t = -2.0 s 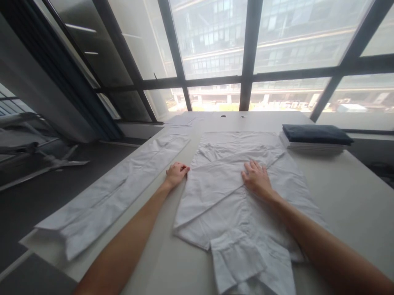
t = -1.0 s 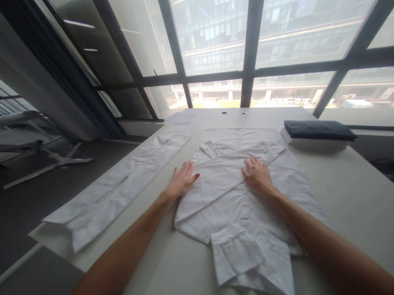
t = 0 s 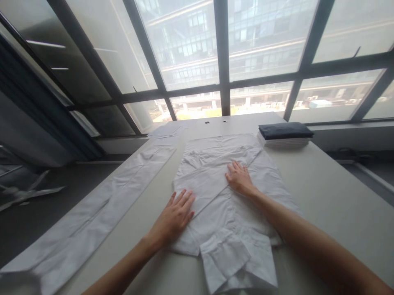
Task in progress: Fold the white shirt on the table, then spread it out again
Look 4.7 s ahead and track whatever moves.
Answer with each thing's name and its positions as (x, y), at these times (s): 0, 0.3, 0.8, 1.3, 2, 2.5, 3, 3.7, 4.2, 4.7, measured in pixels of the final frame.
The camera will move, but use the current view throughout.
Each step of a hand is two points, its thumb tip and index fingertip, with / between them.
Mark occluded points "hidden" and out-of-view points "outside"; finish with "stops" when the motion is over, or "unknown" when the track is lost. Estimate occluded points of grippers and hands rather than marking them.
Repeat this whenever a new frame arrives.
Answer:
white shirt: (223, 180) (222, 179) (224, 179) (222, 168) stops
left hand: (193, 211)/(198, 197) (199, 192)/(200, 182) (194, 196)/(195, 183) (196, 182)/(196, 171) (201, 188)/(201, 176) (178, 172)/(181, 168) (179, 180)/(179, 170) (191, 179)/(189, 169) (203, 184)/(203, 173) (203, 184)/(204, 173)
right hand: (226, 173)/(228, 165) (240, 172)/(236, 163) (258, 192)/(256, 179) (251, 177)/(250, 166) (251, 175)/(249, 166) (251, 175)/(250, 166) (251, 175)/(249, 165) (251, 175)/(249, 166) (251, 174)/(248, 164) (247, 177)/(245, 167)

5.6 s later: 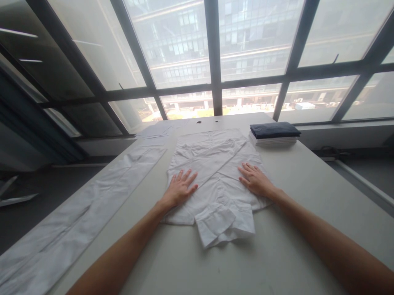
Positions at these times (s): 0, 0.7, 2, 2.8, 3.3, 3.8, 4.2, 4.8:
left hand: (196, 186)/(196, 174) (200, 187)/(201, 174) (203, 247)/(216, 220) (201, 211)/(207, 208) (199, 203)/(198, 181) (206, 197)/(211, 187) (219, 203)/(223, 189) (219, 204)/(221, 189)
right hand: (240, 178)/(239, 167) (241, 177)/(236, 168) (255, 209)/(240, 211) (247, 205)/(241, 206) (246, 193)/(241, 180) (226, 200)/(220, 186) (223, 201)/(223, 185) (224, 203)/(230, 186)

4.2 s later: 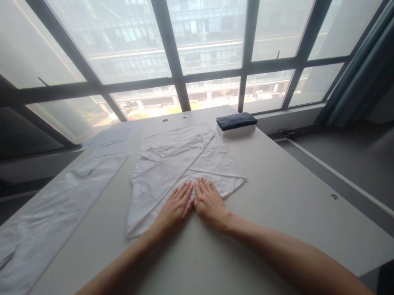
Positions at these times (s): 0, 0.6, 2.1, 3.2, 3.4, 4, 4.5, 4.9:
white shirt: (180, 163) (180, 164) (182, 164) (181, 156) (182, 157) (179, 161) (182, 168) (184, 172)
left hand: (192, 200)/(195, 186) (192, 201)/(193, 186) (192, 205)/(195, 188) (190, 203)/(195, 185) (189, 205)/(194, 187) (194, 210)/(193, 186) (193, 219)/(185, 182) (159, 183)/(163, 177)
right hand: (195, 198)/(194, 182) (196, 199)/(201, 181) (191, 203)/(191, 186) (191, 200)/(194, 183) (191, 199)/(194, 183) (190, 208)/(197, 183) (211, 215)/(208, 191) (217, 218)/(209, 199)

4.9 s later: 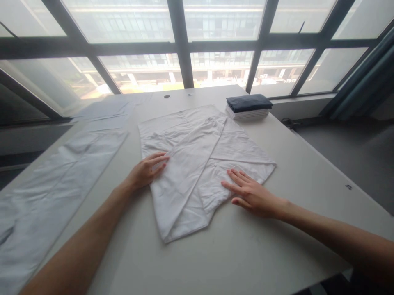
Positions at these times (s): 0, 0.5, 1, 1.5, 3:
white shirt: (196, 154) (209, 156) (210, 156) (209, 163) (202, 166)
left hand: (167, 163)/(170, 158) (166, 163)/(170, 156) (151, 157)/(152, 159) (157, 194)/(153, 196) (150, 192)/(153, 180)
right hand: (231, 202)/(222, 183) (263, 189)/(251, 176) (257, 188)/(257, 176) (262, 168)/(261, 163) (253, 144)/(246, 144)

